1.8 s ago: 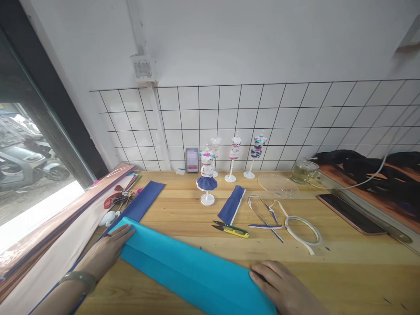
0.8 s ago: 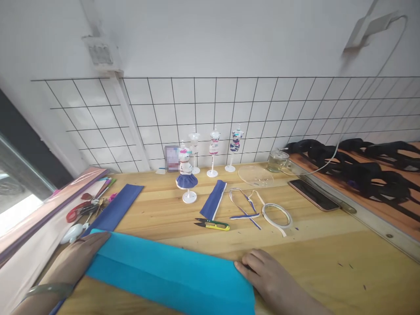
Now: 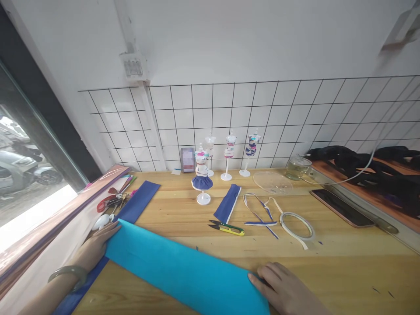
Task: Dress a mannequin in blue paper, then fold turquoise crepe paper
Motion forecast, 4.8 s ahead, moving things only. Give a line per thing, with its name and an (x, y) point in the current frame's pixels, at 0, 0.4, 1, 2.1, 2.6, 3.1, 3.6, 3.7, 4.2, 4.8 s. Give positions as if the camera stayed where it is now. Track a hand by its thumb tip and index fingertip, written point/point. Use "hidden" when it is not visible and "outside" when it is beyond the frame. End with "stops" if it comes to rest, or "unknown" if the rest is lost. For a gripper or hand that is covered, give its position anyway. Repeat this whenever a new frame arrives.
left hand: (106, 239)/(120, 225) (135, 239)/(131, 228) (145, 229)/(134, 217) (159, 230)/(141, 223) (160, 227)/(145, 221) (130, 217)/(115, 214) (126, 212)/(120, 216) (124, 211)/(120, 216) (128, 209)/(121, 214) (161, 233)/(151, 221)
right hand: (265, 288)/(252, 282) (266, 289)/(250, 280) (265, 292)/(248, 279) (246, 269)/(247, 280) (245, 269)/(246, 281) (246, 271)/(247, 281) (246, 270)/(247, 280) (247, 269)/(247, 281) (246, 269)/(249, 280) (238, 287)/(227, 273)

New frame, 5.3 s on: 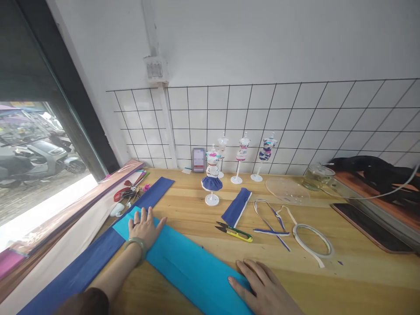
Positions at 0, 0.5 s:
left hand: (164, 217)/(149, 207) (193, 262)/(189, 239)

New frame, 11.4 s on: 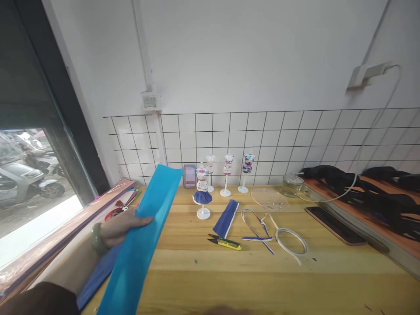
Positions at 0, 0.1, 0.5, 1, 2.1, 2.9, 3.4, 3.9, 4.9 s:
turquoise crepe paper sheet: (136, 249) (135, 246) (165, 291) (181, 293) (180, 311) (184, 311) (186, 308) (186, 304) (188, 301)
left hand: (154, 219)/(163, 211) (152, 228)/(165, 219) (170, 295)/(172, 300) (186, 300)/(188, 304) outside (193, 311)/outside (195, 309)/outside (197, 301)/(195, 313) (197, 299)/(193, 311)

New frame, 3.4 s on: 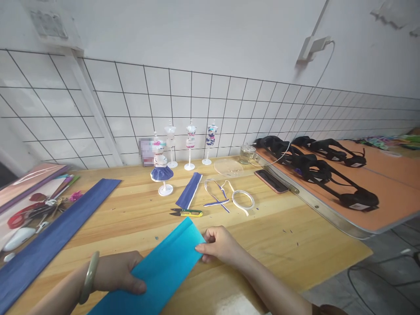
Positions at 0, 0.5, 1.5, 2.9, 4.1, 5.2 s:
turquoise crepe paper sheet: (136, 295) (137, 292) (138, 290) (163, 251) (166, 250) (154, 261)
left hand: (148, 292)/(148, 298) (149, 285)/(149, 293) (148, 284)/(146, 294) (182, 249)/(204, 244) (205, 265)/(213, 244) (187, 275)/(198, 254)
right hand: (194, 248)/(205, 246) (194, 243)/(200, 226) (201, 235)/(201, 230) (220, 231)/(229, 235) (219, 273)/(211, 246) (214, 264)/(215, 235)

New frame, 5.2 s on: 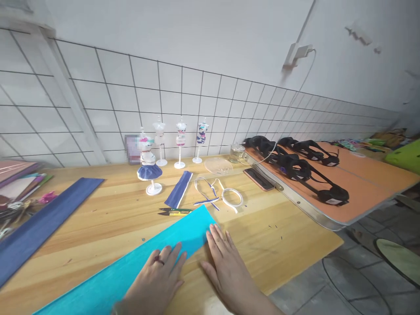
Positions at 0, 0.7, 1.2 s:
turquoise crepe paper sheet: (139, 265) (123, 288) (128, 284)
left hand: (175, 277)/(187, 255) outside outside
right hand: (202, 263)/(204, 234) (199, 269)/(197, 241) (208, 228)/(209, 219)

